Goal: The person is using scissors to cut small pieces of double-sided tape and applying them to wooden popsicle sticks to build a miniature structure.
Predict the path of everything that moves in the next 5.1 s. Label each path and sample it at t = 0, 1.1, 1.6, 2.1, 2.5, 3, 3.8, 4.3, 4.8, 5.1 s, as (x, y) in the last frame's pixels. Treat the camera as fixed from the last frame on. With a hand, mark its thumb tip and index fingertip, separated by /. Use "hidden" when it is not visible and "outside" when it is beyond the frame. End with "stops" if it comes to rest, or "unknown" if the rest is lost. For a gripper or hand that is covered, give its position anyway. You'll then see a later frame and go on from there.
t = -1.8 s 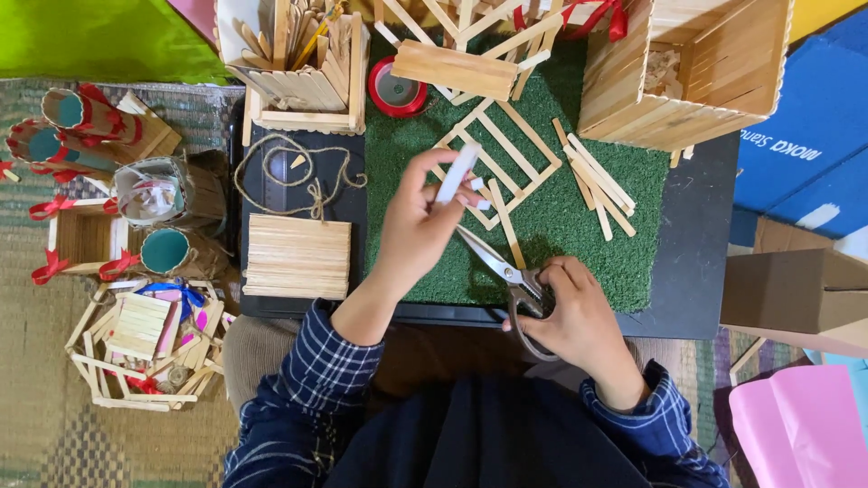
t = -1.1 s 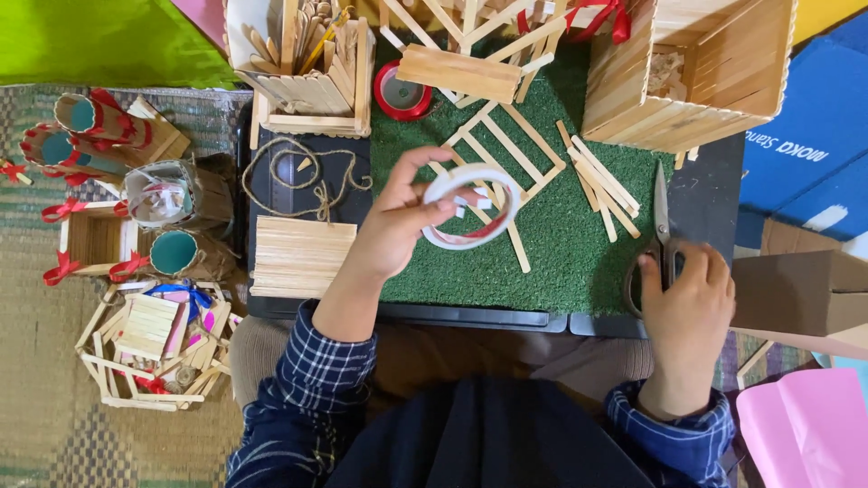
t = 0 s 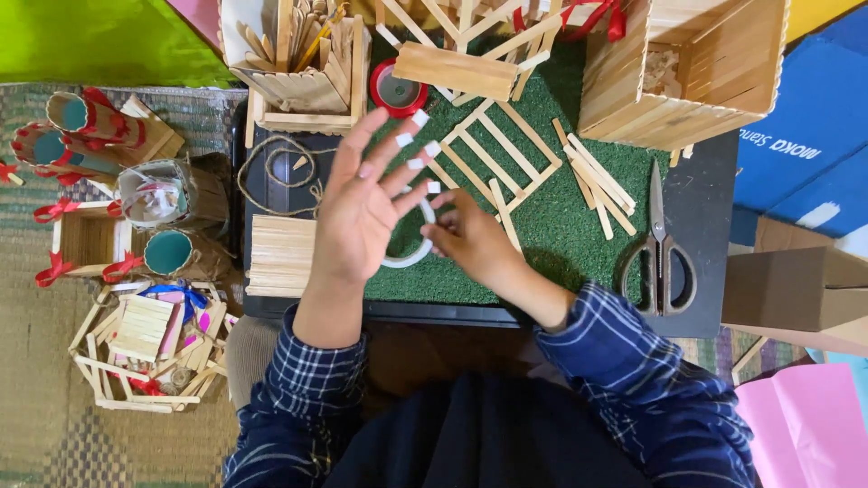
wooden popsicle stick: (506, 220) (472, 208) (487, 239) (487, 239) (449, 191) (459, 200) (463, 221) (464, 224) (468, 240) (465, 236)
left hand: (372, 161)/(383, 108) (444, 161)/(477, 135) (483, 194)/(469, 123) (489, 204)/(501, 144) (415, 164)/(356, 118) (478, 189)/(448, 120) (484, 212)/(461, 151) (487, 215)/(464, 159) (499, 231)/(487, 193) (491, 229)/(476, 186)
right hand: (428, 231)/(434, 207) (484, 214)/(488, 204) (513, 193)/(509, 189) (521, 193)/(517, 198) (488, 216)/(501, 165) (526, 198)/(555, 164) (521, 197)/(518, 201) (521, 200)/(518, 203) (513, 204)/(515, 205) (509, 202)/(514, 205)

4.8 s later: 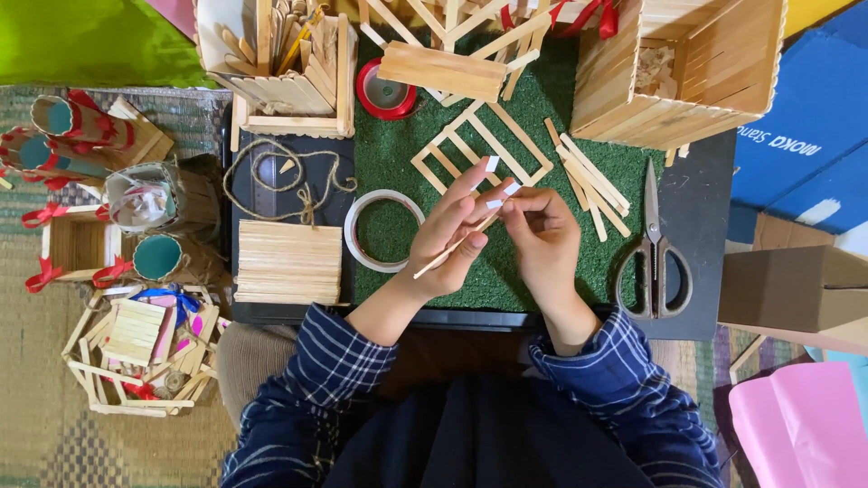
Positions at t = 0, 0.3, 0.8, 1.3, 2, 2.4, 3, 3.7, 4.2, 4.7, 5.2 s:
wooden popsicle stick: (456, 244) (453, 240) (436, 206) (444, 212) (417, 196) (450, 217) (453, 209) (506, 190) (458, 192) (467, 204) (475, 219)
left hand: (488, 234)/(473, 197) (480, 232)/(461, 190) (449, 196)/(402, 128) (463, 204)/(423, 134) (429, 168)/(413, 106) (484, 205)/(499, 148) (484, 209)/(506, 150) (459, 176)/(463, 136) (478, 189)/(478, 157) (493, 199)/(503, 187) (504, 214)/(517, 199)
right hand: (505, 205)/(507, 206) (500, 203)/(505, 206) (509, 200)/(507, 186) (505, 197)/(497, 205) (494, 207)/(488, 196) (527, 186)/(520, 179) (540, 206)/(544, 184) (571, 181)/(607, 156) (534, 191)/(527, 188) (525, 192)/(520, 190) (538, 190)/(540, 187)

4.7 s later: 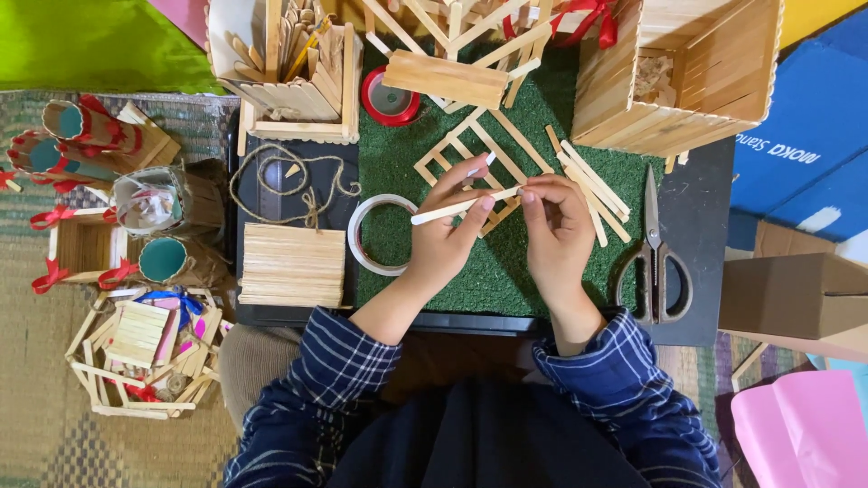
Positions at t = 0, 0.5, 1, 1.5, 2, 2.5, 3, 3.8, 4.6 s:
wooden popsicle stick: (468, 205) (476, 219) (484, 220) (474, 213) (467, 208) (456, 199) (447, 192) (469, 209) (448, 200)
left hand: (493, 200)/(504, 188) (504, 214)/(518, 199) (508, 219)/(522, 202) (501, 214)/(513, 202) (491, 206)/(504, 197) (477, 197)/(485, 203) (468, 190)/(469, 207) (495, 208)/(499, 208) (477, 204)/(471, 223)
right hand: (526, 193)/(521, 191) (538, 191)/(541, 188) (541, 191)/(545, 188) (544, 198)/(559, 170) (530, 197)/(533, 188) (528, 201)/(511, 205) (521, 204)/(512, 197) (526, 197)/(518, 206) (549, 190)/(536, 180)

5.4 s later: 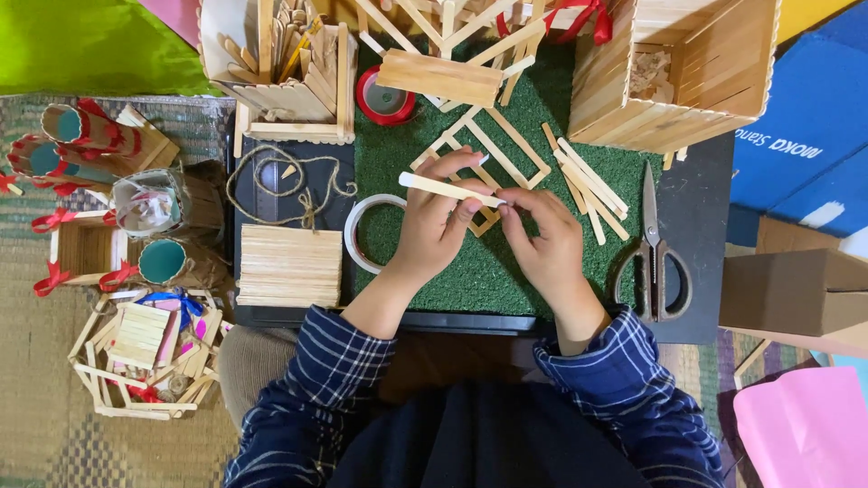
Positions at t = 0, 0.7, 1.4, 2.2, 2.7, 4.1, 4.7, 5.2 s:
wooden popsicle stick: (452, 191) (474, 206) (477, 205) (473, 203) (474, 202) (462, 196) (465, 187) (463, 178)
left hand: (481, 198)/(495, 189) (497, 213)/(499, 198) (502, 205)/(495, 198) (497, 206)/(494, 197) (502, 206)/(495, 197) (492, 202)/(500, 195) stops

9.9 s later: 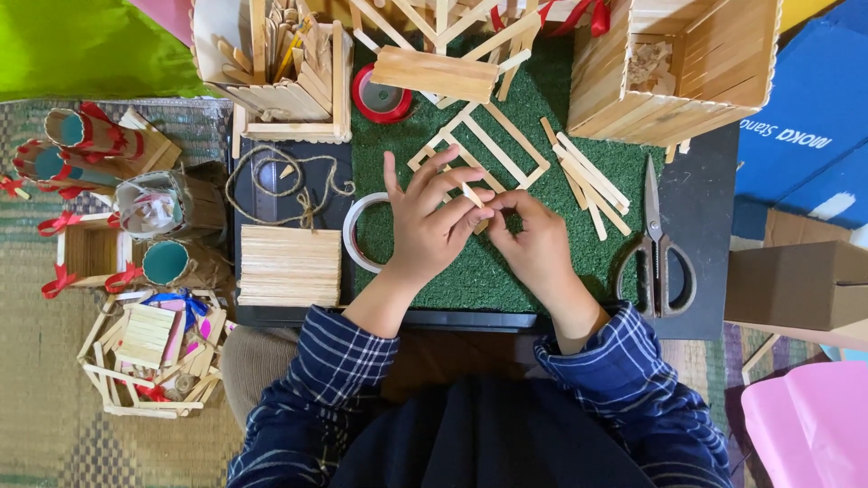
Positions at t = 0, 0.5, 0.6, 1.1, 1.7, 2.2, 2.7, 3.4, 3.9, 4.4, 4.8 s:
wooden popsicle stick: (472, 195) (454, 187) (446, 183) (439, 178) (446, 179) (449, 182) (499, 204) (499, 210) (497, 208) (499, 210) (497, 202)
left hand: (495, 205)/(493, 195) (480, 191)/(487, 193) (472, 189)/(483, 193) (461, 199)/(468, 211) (462, 202)/(459, 222) (463, 204)/(461, 226) (485, 233)/(473, 244) (490, 215)/(496, 227) (491, 219)/(482, 231) (493, 220)/(475, 232) (489, 211)/(474, 225)
right hand: (494, 211)/(490, 207) (516, 204)/(509, 205) (515, 204)/(510, 205) (668, 128)/(672, 124) (699, 53)/(703, 63) (720, 70)/(707, 71) (518, 186)/(519, 167) (507, 198)/(508, 195) (519, 201)/(503, 195) (521, 205)/(510, 199) (523, 191)/(512, 192)

